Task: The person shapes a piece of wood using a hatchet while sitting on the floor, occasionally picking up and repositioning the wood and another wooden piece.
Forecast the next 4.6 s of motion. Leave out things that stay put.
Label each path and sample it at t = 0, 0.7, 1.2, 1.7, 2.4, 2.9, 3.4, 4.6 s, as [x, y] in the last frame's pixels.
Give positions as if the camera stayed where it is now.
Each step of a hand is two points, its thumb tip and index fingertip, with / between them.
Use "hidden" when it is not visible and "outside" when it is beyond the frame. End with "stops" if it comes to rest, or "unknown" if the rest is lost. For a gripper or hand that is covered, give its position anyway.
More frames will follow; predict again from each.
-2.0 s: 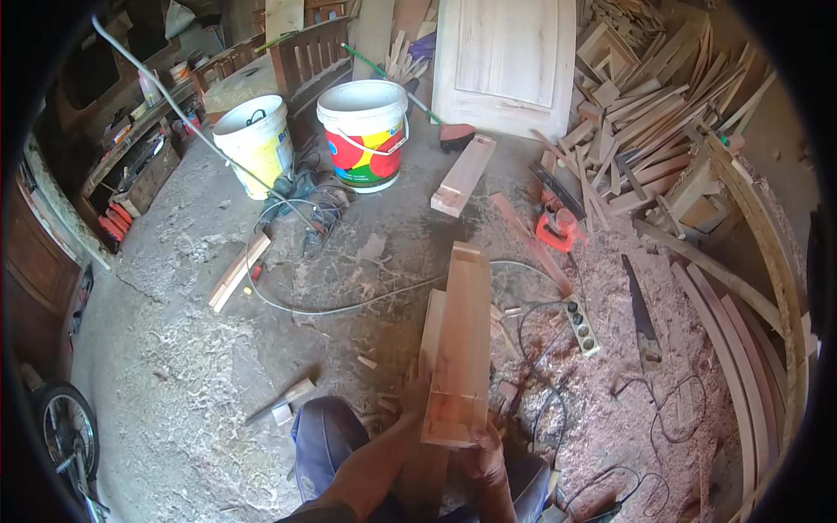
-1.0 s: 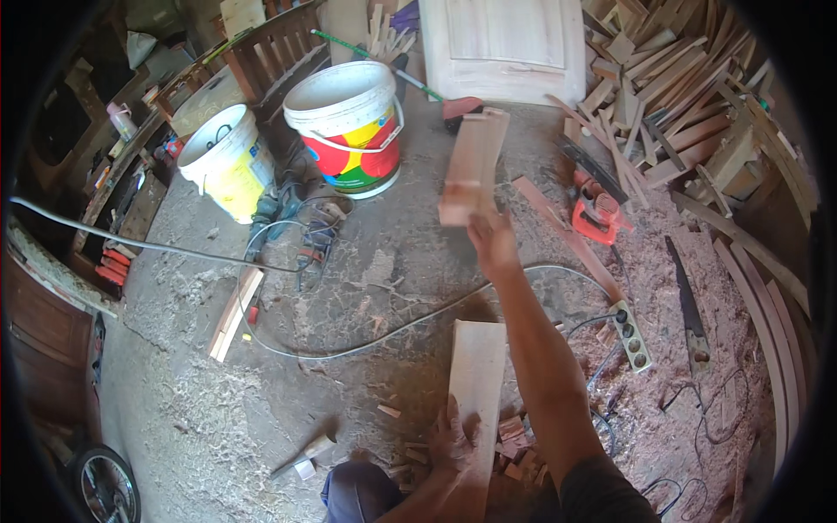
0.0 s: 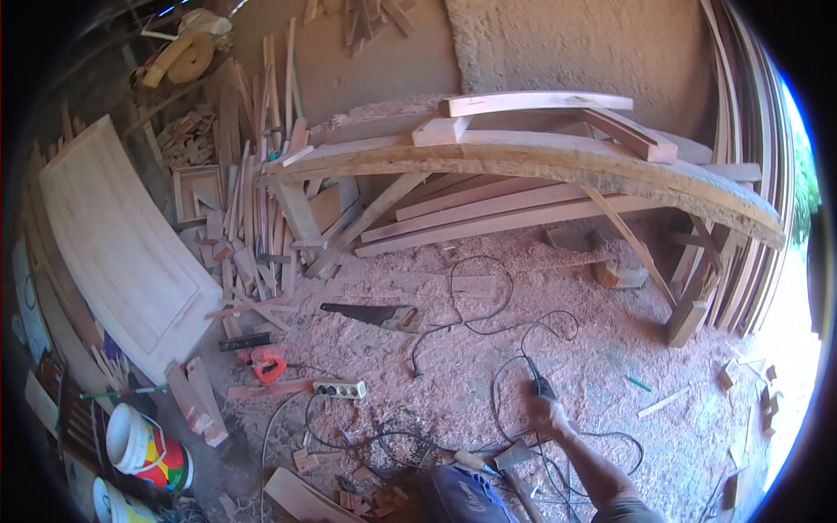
medium pale wooden plank: [442, 129] [442, 129] [442, 129] [442, 129] [442, 129] [450, 116] [436, 139] [384, 273]
left hand: [323, 497]/[300, 498] [350, 373]/[339, 358] [452, 128]/[434, 101] [446, 116]/[445, 100] [500, 126]/[492, 119] [423, 144]/[426, 122] [400, 184]/[399, 157] [408, 299]/[386, 288]
right hand: [531, 411]/[529, 402] [597, 420]/[610, 408] [600, 414]/[611, 402] [591, 426]/[604, 412] [593, 420]/[605, 406] [592, 423]/[603, 408] [597, 414]/[609, 400] [593, 412]/[603, 398]

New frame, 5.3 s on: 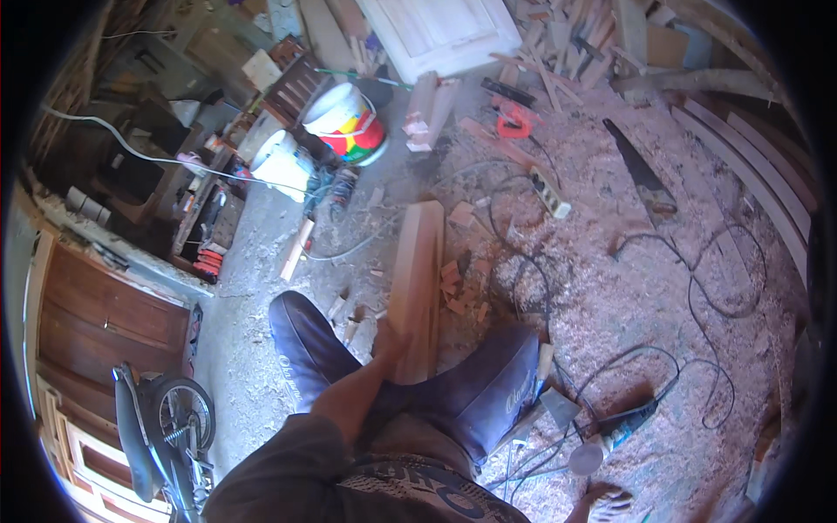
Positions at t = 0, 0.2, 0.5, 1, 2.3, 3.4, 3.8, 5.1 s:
medium pale wooden plank: [415, 288] [426, 286] [415, 298] [420, 309] [427, 296] [407, 290] [356, 298] [356, 298]
hatchet with wooden handle: [540, 414] [540, 414] [540, 414] [540, 414] [546, 419] [517, 410] [359, 316] [352, 332]
chisel with thick wooden handle: [544, 363] [544, 363] [544, 363] hidden [559, 371] [530, 349] [378, 260] [349, 248]
left hand: [412, 332]/[386, 323] [428, 300]/[404, 287] [412, 283]/[386, 274] [419, 304]/[396, 295] [435, 305]/[418, 300] [419, 294]/[398, 276] [400, 284]/[403, 262] [368, 248]/[358, 244]
right hand: [617, 485]/[633, 488] [628, 494]/[640, 502] [587, 470]/[590, 466] [530, 438]/[545, 436] [548, 420]/[590, 423] [544, 404]/[557, 401] [416, 340]/[429, 321] [413, 358]/[427, 344]

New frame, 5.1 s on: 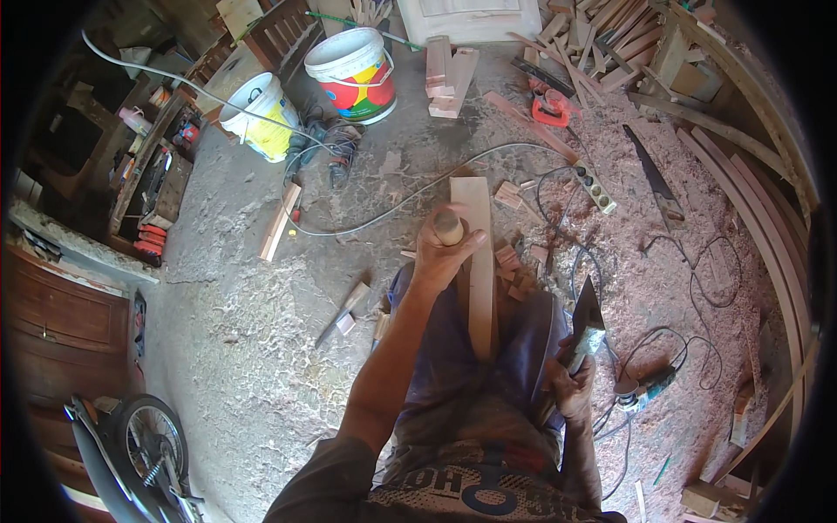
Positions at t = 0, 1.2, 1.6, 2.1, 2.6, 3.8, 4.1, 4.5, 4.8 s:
hatchet with wooden handle: [575, 353] [543, 289] [536, 200] [662, 131] [532, 190] [548, 322] [554, 326] [550, 326] [547, 324]
chisel with thick wooden handle: [449, 231] [459, 231] [468, 223] [470, 226] [467, 227] [437, 231] [450, 235] [449, 230] [454, 222]
left hand: [481, 234]/[469, 228] [484, 238]/[474, 234] [491, 231]/[483, 221] [493, 232]/[484, 227] [492, 231]/[482, 230] [463, 227]/[450, 225] [478, 233]/[466, 233] [477, 229]/[466, 229] [480, 225]/[469, 224]
right hand: [551, 361]/[561, 344] [526, 315]/[540, 280] [539, 253]/[542, 197] [567, 195]/[585, 134] [546, 233]/[542, 190] [532, 341]/[541, 327] [536, 345]/[545, 329] [532, 346]/[543, 341] [530, 347]/[541, 340]

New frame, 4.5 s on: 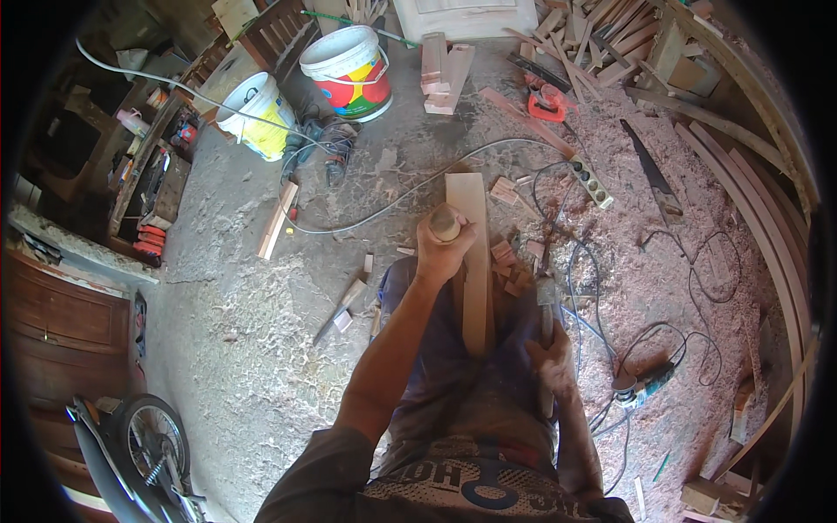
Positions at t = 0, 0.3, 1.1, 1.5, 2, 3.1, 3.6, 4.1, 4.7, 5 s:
hatchet with wooden handle: [547, 322] [544, 320] [543, 321] [541, 317] [524, 270] [514, 258] [523, 272] [516, 243] [519, 276] [548, 293]
left hand: [472, 225]/[462, 225] [476, 221]/[464, 220] [473, 226]/[463, 225] [479, 222]/[469, 221] [482, 226]/[475, 222] [485, 225]/[478, 220] [480, 236]/[472, 227] [485, 238]/[475, 232] [463, 240]/[453, 237] [474, 233]/[461, 233]
right hand: [528, 342]/[540, 337] [526, 343]/[538, 336] [526, 344]/[536, 328] [525, 341]/[536, 328] [527, 295]/[537, 255] [523, 286]/[529, 247] [521, 296]/[526, 270] [531, 280]/[533, 232] [521, 307]/[527, 269] [533, 318]/[539, 291]

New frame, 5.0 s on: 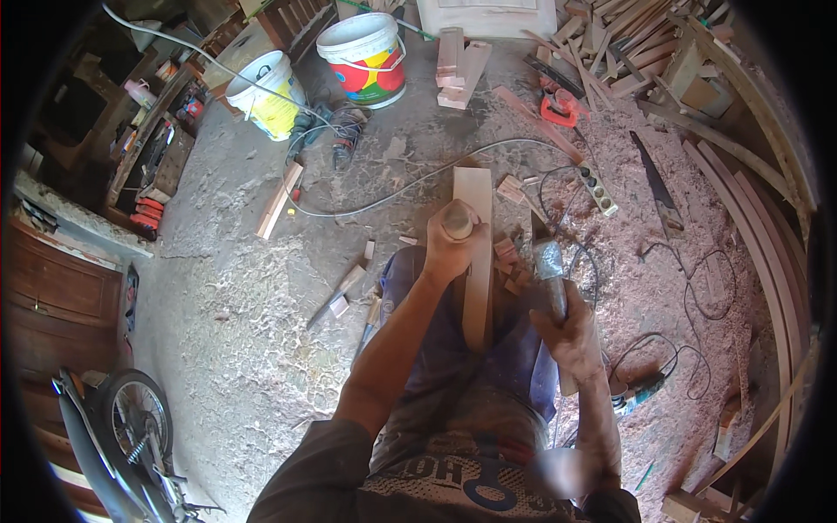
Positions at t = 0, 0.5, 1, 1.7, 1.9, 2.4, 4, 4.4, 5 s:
hatchet with wooden handle: [556, 290] [555, 300] [548, 295] [507, 159] [496, 213] [550, 131] [567, 302] [561, 301] [529, 215]
chisel with thick wooden handle: [456, 222] [455, 224] [447, 215] [470, 202] [460, 220] [477, 204] [457, 208] stops
left hand: [486, 225]/[474, 224] [482, 226]/[470, 224] [476, 218]/[464, 216] [493, 207]/[485, 206] [489, 209]/[483, 206] [501, 212]/[489, 211] [484, 212]/[470, 213] stops
right hand: [539, 314]/[547, 288] [538, 320]/[546, 290] [533, 317]/[543, 288] [537, 204]/[530, 148] [536, 241]/[514, 214] [532, 184]/[528, 148] [545, 324]/[554, 299] [541, 325]/[549, 301] [531, 248]/[537, 206]

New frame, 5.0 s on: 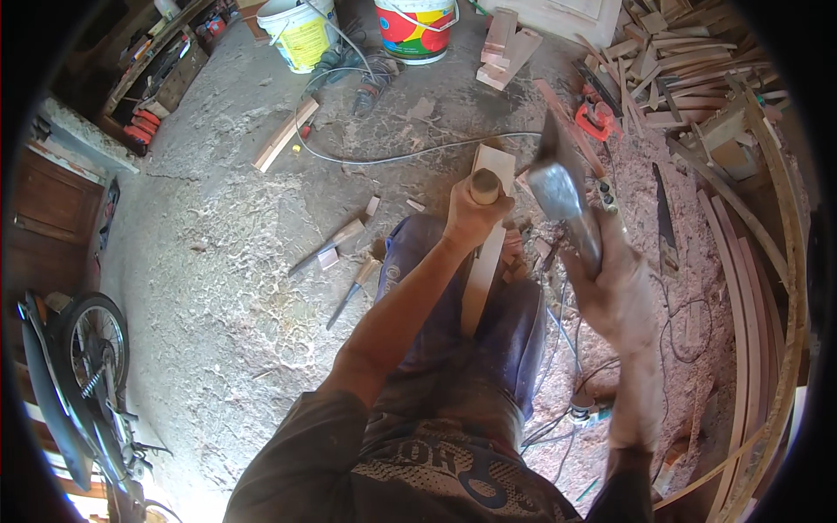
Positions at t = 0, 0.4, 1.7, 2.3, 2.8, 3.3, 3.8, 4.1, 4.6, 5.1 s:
hatchet with wooden handle: [575, 222] [554, 220] [781, 257] [586, 281] [599, 304] [583, 303] [578, 235] [523, 203] [535, 215] [546, 234]
chisel with thick wooden handle: [484, 190] [504, 210] [510, 221] [476, 184] [484, 187] [489, 182] [481, 181] [469, 191] [486, 200] [508, 219]
left hand: [510, 202]/[502, 200] [526, 215]/[520, 207] [521, 226]/[513, 222] [500, 194]/[489, 190] [511, 204]/[498, 199] [512, 197]/[501, 192] [510, 193]/[501, 187] [513, 201]/[507, 178] [520, 204]/[516, 194] [526, 223]/[518, 219]
right hand: [568, 255]/[586, 216] [568, 251]/[578, 222] [655, 209]/[677, 197] [563, 297]/[576, 291] [567, 326]/[581, 303] [555, 321]/[569, 300] [572, 263]/[584, 240] [552, 235]/[557, 212] [554, 238]/[558, 217] [546, 264]/[557, 241]

